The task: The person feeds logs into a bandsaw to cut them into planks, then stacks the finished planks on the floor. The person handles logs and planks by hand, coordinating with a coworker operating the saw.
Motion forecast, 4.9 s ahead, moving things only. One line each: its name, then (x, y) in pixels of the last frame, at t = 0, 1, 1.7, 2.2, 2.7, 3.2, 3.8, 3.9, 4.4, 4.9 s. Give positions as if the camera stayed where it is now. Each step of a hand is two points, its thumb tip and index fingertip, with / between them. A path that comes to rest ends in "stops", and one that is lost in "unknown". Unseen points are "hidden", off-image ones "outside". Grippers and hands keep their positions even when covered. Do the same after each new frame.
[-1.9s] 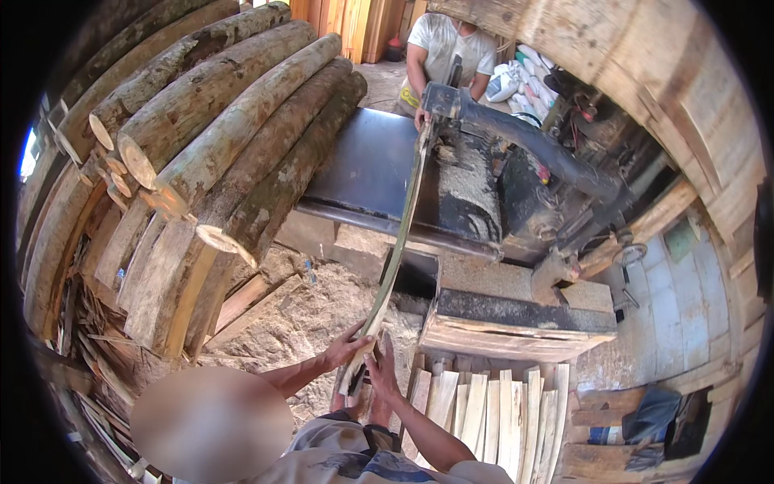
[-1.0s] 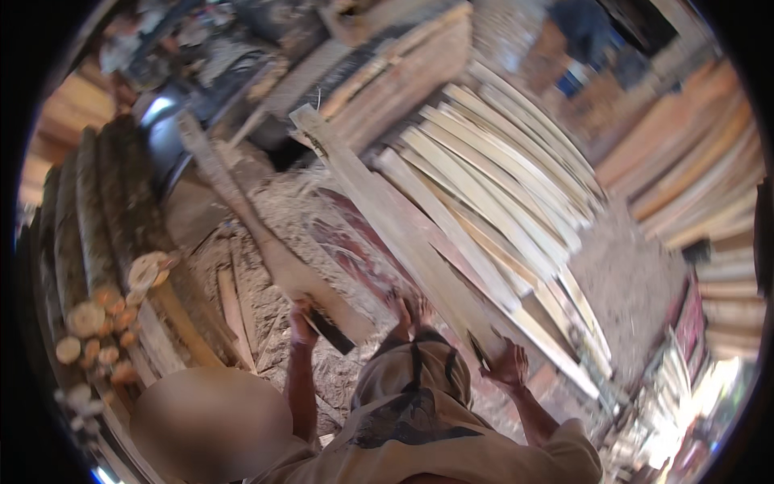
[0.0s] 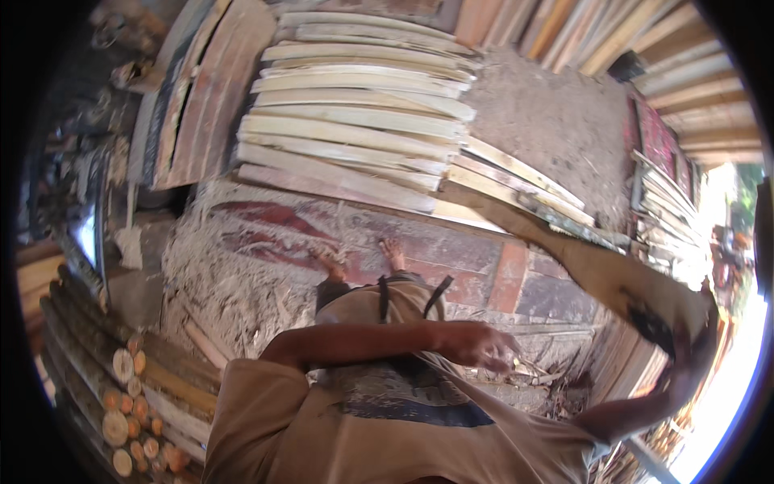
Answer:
mossy timber piece: hidden (47, 255) (47, 255) (52, 268) (70, 292) (80, 299) (53, 239) stops
thin bark strip: hidden hidden (88, 217) (98, 227) (120, 240) (153, 220) (211, 210) (281, 198) hidden hidden
left hand: (507, 371)/(517, 352) (192, 292)/(195, 291) (108, 265)/(112, 273) (130, 275)/(131, 277) (171, 297)/(167, 296) (189, 300)/(191, 302) (171, 204)/(177, 200) (251, 193)/(262, 189) (206, 244)/(208, 243) (125, 261)/(139, 254)
right hand: (685, 323)/(708, 288) (228, 217)/(230, 206) (109, 214)/(110, 208) (131, 242)/(138, 234) (169, 260)/(174, 248) (252, 237)/(260, 232) (464, 218)/(472, 211) (585, 237)/(599, 234) (323, 199)/(326, 191) (132, 195)/(141, 191)

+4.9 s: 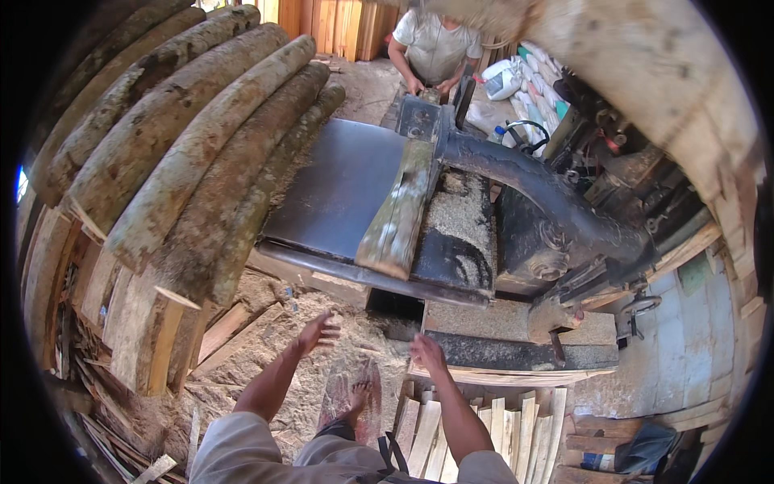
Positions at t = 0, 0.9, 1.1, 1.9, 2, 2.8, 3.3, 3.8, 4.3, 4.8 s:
mossy timber piece: (405, 188) (360, 427) (338, 474) (373, 278) (373, 278) (373, 278) (373, 278) (373, 278) (373, 278) (387, 215)
narrow green bark slab: hidden (345, 356) (328, 388) (329, 397) (330, 420) hidden hidden hidden hidden hidden
left hand: (327, 311)/(334, 316) (322, 451)/(329, 451) outside/(305, 481) (315, 473)/(326, 470) (305, 452)/(320, 439) outside/(365, 480) (270, 435)/(268, 434) (314, 386)/(313, 386) (350, 271)/(356, 290) (364, 304)/(382, 317)
right hand: (416, 337)/(416, 335) (356, 481)/(357, 471) outside (314, 432)/(324, 424) (328, 474)/(339, 466) outside (428, 441)/(427, 439) (411, 400)/(414, 397) (405, 227)/(410, 232) (374, 307)/(383, 300)

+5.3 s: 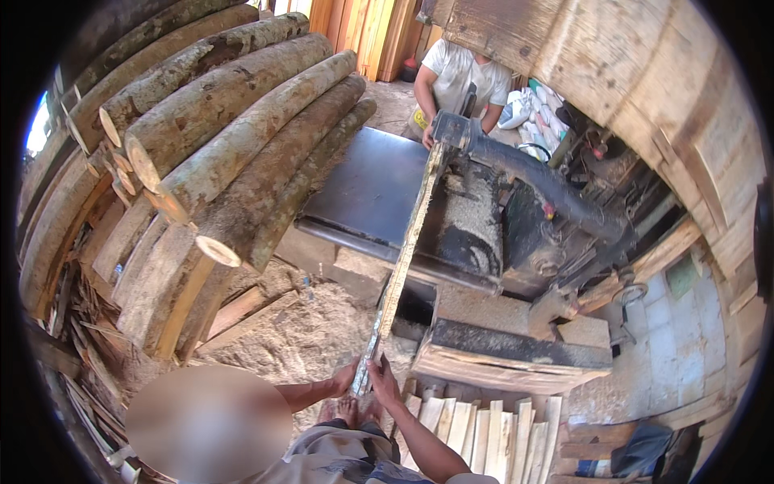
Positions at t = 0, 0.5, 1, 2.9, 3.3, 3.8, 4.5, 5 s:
mossy timber piece: (403, 260) (357, 396) outside (499, 460) stops
pale lichen-spotted log: (258, 129) (258, 129) (258, 129) (258, 129) (258, 129) (263, 130) (374, 191) (379, 197)
left hand: (357, 356)/(371, 368) (328, 414)/(349, 425) (333, 390)/(357, 395) (305, 351)/(309, 341) (189, 253)/(196, 257) (163, 231)/(183, 227) (317, 296)/(350, 283) (326, 290)/(349, 301)
right hand: (369, 363)/(383, 354) (337, 434)/(355, 416) outside (382, 451)/(381, 448) (364, 335)/(364, 335) (215, 218)/(225, 234) (360, 287)/(383, 279) (377, 288)/(392, 276)

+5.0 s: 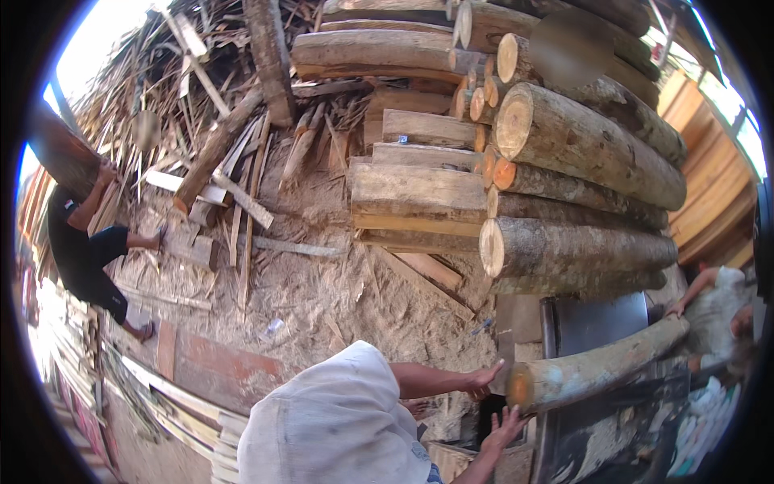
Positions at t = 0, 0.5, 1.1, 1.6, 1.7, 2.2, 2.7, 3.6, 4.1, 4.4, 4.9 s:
pale lichen-spotted log: (599, 365) (667, 371) (667, 371) (667, 371) (667, 371) (667, 371) (667, 371) (588, 397) (621, 394) (606, 401) (542, 424)
blue-gray mottled bark slab: hidden hidden hidden hidden hidden hidden hidden hidden (593, 405) (584, 409) (530, 424)
left hand: (499, 361)/(493, 380) (307, 338)/(297, 340) (313, 379)/(314, 374) (295, 349)/(296, 341) (298, 349)/(300, 342) (292, 358)/(293, 356) (365, 366)/(362, 362) (563, 359)/(543, 378) (548, 365)/(534, 392) (523, 372)/(512, 400) (441, 372)/(435, 396)
right hand: (519, 410)/(531, 413) (523, 415)/(532, 426) (339, 467)/(340, 466) (245, 433)/(244, 428) (252, 430)/(251, 426) (306, 463)/(310, 463) (356, 452)/(353, 450) (565, 425)/(557, 421) (543, 423)/(529, 403) (511, 428)/(500, 408) (430, 430)/(427, 412)

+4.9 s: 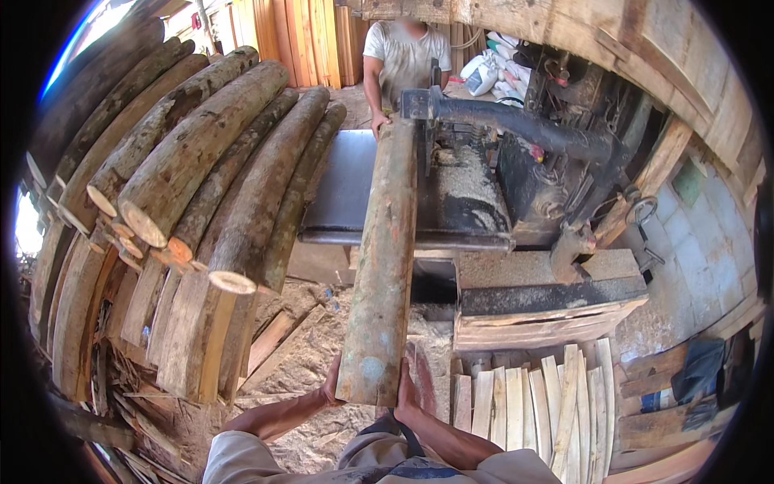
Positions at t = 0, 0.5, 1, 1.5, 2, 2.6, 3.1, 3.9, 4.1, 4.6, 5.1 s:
pale lichen-spotted log: (383, 257) (373, 367) (380, 352) (379, 178) (404, 144) (404, 144) (404, 144) (404, 144) (404, 144) (392, 160) (389, 180)
blue-gray mottled bark slab: (411, 260) (408, 327) (472, 346) (458, 348) (439, 377) hidden hidden hidden hidden hidden hidden
brown bark slab: hidden hidden hidden hidden hidden hidden hidden (412, 145) (412, 145) (409, 161) (409, 185)
left hand: (341, 350)/(371, 356) (332, 412)/(367, 418) (369, 448)/(391, 454) (325, 265)/(361, 279) (403, 246)/(412, 256) outside (337, 377)/(335, 372) (355, 306)/(354, 310) (359, 228)/(358, 233) (374, 245)/(368, 245) (366, 304)/(359, 294)
right hand: (407, 361)/(391, 362) (393, 424)/(392, 416) (505, 470)/(503, 475) outside outside unknown

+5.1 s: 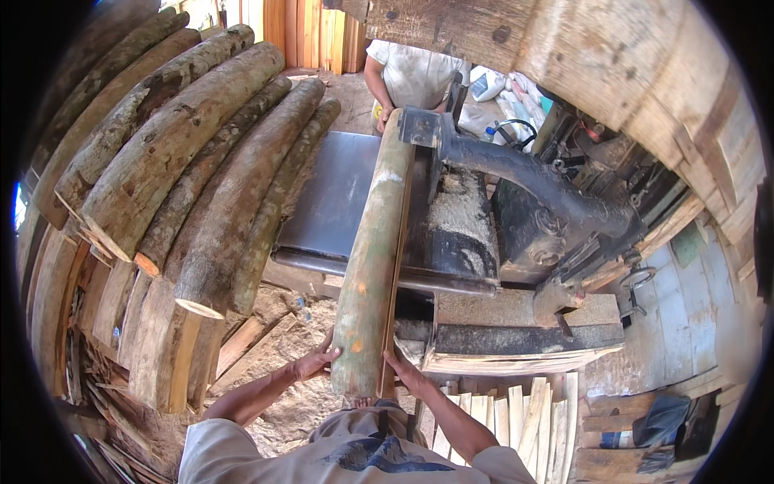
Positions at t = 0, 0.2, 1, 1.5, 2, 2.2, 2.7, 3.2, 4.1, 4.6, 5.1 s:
pale lichen-spotted log: (375, 254) (365, 306) outside outside (340, 394) (363, 243) (425, 181) (425, 181) (425, 181) (425, 181) (428, 224)
brown bark slab: (398, 264) (393, 306) (376, 454) (390, 475) (434, 371) (436, 364) outside hidden hidden hidden hidden
left hand: (338, 349)/(331, 329) (335, 373)/(327, 349) (326, 434)/(320, 407) (317, 471)/(337, 471) (326, 393)/(354, 395) (322, 305)/(349, 314) (428, 380)/(437, 373) outside (329, 428)/(324, 422) (372, 247)/(370, 252) unknown
right hand: (386, 353)/(390, 340) (384, 379)/(387, 361) (373, 446)/(377, 421) outside/(404, 473) outside outside outside outside (421, 437)/(422, 433) (439, 281)/(436, 285) (424, 330)/(418, 324)

